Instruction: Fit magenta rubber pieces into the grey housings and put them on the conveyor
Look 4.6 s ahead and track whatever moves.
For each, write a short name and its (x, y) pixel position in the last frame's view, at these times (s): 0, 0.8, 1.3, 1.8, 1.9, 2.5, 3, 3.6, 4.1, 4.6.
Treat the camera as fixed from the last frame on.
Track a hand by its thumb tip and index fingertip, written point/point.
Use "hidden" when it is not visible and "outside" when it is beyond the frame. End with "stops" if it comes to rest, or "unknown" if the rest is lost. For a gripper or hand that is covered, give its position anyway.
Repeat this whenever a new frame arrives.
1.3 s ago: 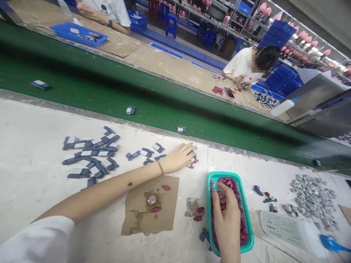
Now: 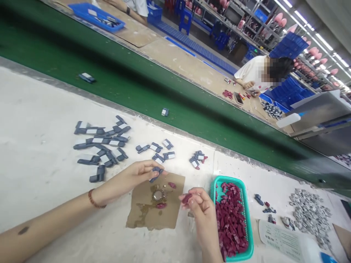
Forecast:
grey housing: (156, 173) (149, 177) (154, 186) (157, 193) (158, 194) (201, 156) hidden hidden hidden hidden
magenta rubber piece: (187, 198) (158, 191) (170, 189) (163, 192) (164, 193) (207, 159) hidden hidden hidden hidden
bunch of grey housings with magenta tips: (197, 159) (197, 159) (197, 159) (197, 159) (197, 159) (200, 162) (200, 134) (225, 136) (224, 131) (224, 131)
grey housing: (165, 112) (165, 112) (165, 112) (165, 112) (165, 112) (165, 112) (165, 112) (165, 112) (194, 131) (167, 143)
grey housing: (87, 77) (87, 77) (87, 77) (87, 77) (87, 77) (87, 77) (87, 77) (87, 77) (87, 77) (179, 110)
left hand: (165, 172)/(165, 172) (151, 179)/(155, 173) (154, 187)/(164, 182) (156, 195)/(169, 186) (157, 196)/(171, 186) (201, 175)/(205, 162) (203, 140)/(203, 139) (218, 141)/(221, 139) (194, 135)/(193, 133) (176, 117)/(182, 116)
right hand: (189, 196)/(186, 193) (161, 194)/(152, 193) (172, 187)/(172, 185) (165, 191)/(164, 192) (165, 192)/(164, 192) (227, 208)/(226, 198) (231, 201)/(228, 197) (230, 194)/(223, 189) (225, 191)/(219, 185) (227, 191)/(222, 184)

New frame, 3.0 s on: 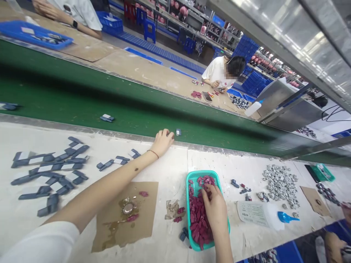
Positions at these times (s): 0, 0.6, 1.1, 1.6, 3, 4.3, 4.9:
bunch of grey housings with magenta tips: (167, 135) (190, 131) (202, 137) stops
grey housing: (179, 132) (179, 132) (160, 136) (133, 151) stops
grey housing: (108, 118) (108, 118) (108, 118) (130, 117) (40, 163) (84, 181) (142, 150)
magenta rubber piece: hidden hidden hidden hidden (89, 192) (89, 177) (150, 149)
left hand: (173, 140)/(174, 139) (189, 138)/(192, 136) (159, 137)/(160, 135) (140, 123)/(146, 121) (99, 174)/(106, 174) (121, 198)/(119, 207) (155, 156)/(159, 156)
right hand: (204, 189)/(202, 187) (204, 184)/(199, 181) (199, 182)/(195, 179) (199, 182)/(196, 177) (126, 200)/(120, 211) (125, 195)/(121, 199) (192, 185)/(190, 183)

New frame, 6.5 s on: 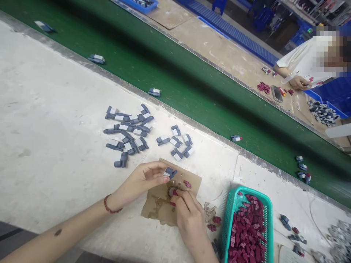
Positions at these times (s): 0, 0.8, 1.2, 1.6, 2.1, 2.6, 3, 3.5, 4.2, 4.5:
grey housing: (170, 173) (175, 189) (172, 194) (169, 196) (165, 203) (185, 185) (231, 127) (292, 170) stops
magenta rubber piece: (175, 193) (184, 194) (178, 195) (177, 195) (172, 203) (192, 184) (236, 129) (297, 172) stops
grey housing: (155, 92) (155, 92) (155, 92) (155, 92) (155, 92) (155, 92) (182, 112) (208, 131) (179, 178) (178, 180)
magenta rubber piece: hidden hidden hidden hidden hidden hidden (273, 231) (185, 215) (175, 196) (187, 199)
left hand: (173, 178)/(172, 174) (175, 186)/(180, 182) (177, 186)/(179, 194) (176, 201)/(176, 205) (163, 200)/(171, 197) (180, 186)/(186, 179) (224, 129)/(229, 127) (204, 124)/(208, 125) (181, 180)/(181, 170) (176, 179)/(179, 173)
right hand: (180, 201)/(168, 203) (187, 196)/(187, 195) (185, 198)/(178, 199) (181, 198)/(179, 192) (197, 215)/(186, 211) (244, 202)/(235, 201) (256, 225)/(247, 214) (182, 203)/(174, 197) (179, 199)/(168, 196) (185, 196)/(181, 196)

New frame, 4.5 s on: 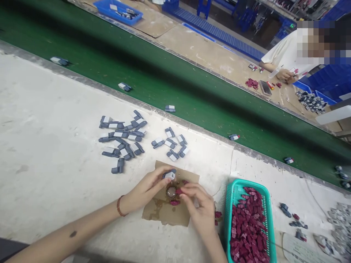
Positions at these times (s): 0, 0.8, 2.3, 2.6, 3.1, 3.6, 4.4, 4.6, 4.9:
grey housing: (170, 175) (173, 188) (241, 136) stops
magenta rubber piece: (179, 191) (182, 185) (246, 139) stops
grey housing: (170, 109) (170, 109) (210, 125) (203, 156) (172, 172) (170, 169) (172, 182) (172, 184) (178, 189)
magenta rubber piece: hidden hidden (255, 199) (226, 201) (178, 190) (173, 192) (182, 183) (178, 184) (182, 189)
left hand: (171, 177)/(175, 172) (174, 188)/(167, 200) (208, 124)/(210, 125) (199, 158)/(196, 157) (173, 170)/(174, 167) (175, 177)/(178, 171) (172, 181)/(169, 197) (173, 183)/(167, 198) (175, 186)/(166, 200)
right hand: (182, 193)/(178, 193) (181, 192)/(175, 192) (248, 199)/(244, 194) (217, 201)/(214, 197) (180, 195)/(171, 192) (178, 197)/(168, 193) (183, 186)/(181, 182) (180, 187)/(177, 183) (181, 190)/(177, 186)

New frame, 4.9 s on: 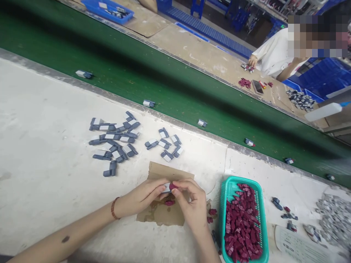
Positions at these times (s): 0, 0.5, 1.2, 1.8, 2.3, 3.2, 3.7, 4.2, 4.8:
grey housing: (166, 188) (190, 188) (274, 150) stops
magenta rubber piece: (173, 187) (204, 193) (251, 169) (279, 154) stops
grey housing: (202, 123) (202, 123) (222, 132) (171, 166) (158, 168) (163, 182) (163, 184) (206, 185) (227, 130)
magenta rubber piece: hidden hidden (253, 196) (185, 195) (154, 188) (164, 181) (166, 182) (217, 189) (226, 156)
grey housing: (149, 104) (149, 104) (149, 104) (149, 104) (149, 104) (149, 104) (149, 104) (149, 104) (229, 138)
left hand: (167, 185)/(159, 200) (185, 187)/(192, 184) (222, 135)/(225, 135) (179, 170)/(174, 162) (163, 171)/(161, 166) (166, 187)/(175, 182) (166, 189)/(174, 185) (190, 185)/(198, 181) (224, 136)/(225, 130)
right hand: (174, 189)/(170, 185) (210, 202)/(203, 198) (244, 196)/(238, 193) (180, 192)/(176, 202) (164, 189)/(163, 200) (180, 178)/(181, 190) (173, 182)/(173, 193) (204, 196)/(198, 187) (241, 190)/(235, 192)

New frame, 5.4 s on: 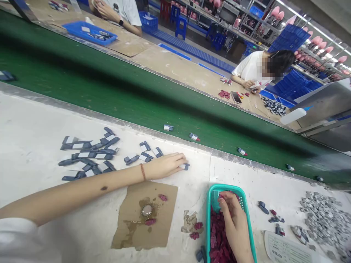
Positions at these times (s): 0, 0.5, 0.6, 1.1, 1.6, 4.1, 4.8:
grey housing: (184, 166) (176, 172) stops
grey housing: (168, 128) (172, 128) (170, 127) (119, 176) (120, 187) (166, 128) (176, 130)
magenta rubber piece: (221, 197) (163, 212) (153, 208) (144, 207) (146, 208) (172, 129) (182, 132)
glue bottle with blue nozzle: (291, 250) (291, 250) (291, 250) (291, 250) (291, 250) hidden (154, 256)
left hand: (183, 168)/(188, 165) (177, 132)/(182, 132) (176, 130)/(183, 130) (145, 174)/(146, 167) (138, 192)/(141, 183) (167, 133)/(168, 125) (162, 133)/(169, 126)
right hand: (221, 199)/(218, 196) (166, 211)/(160, 213) (156, 210)/(149, 214) (145, 208)/(141, 218) (148, 205)/(143, 214) unknown

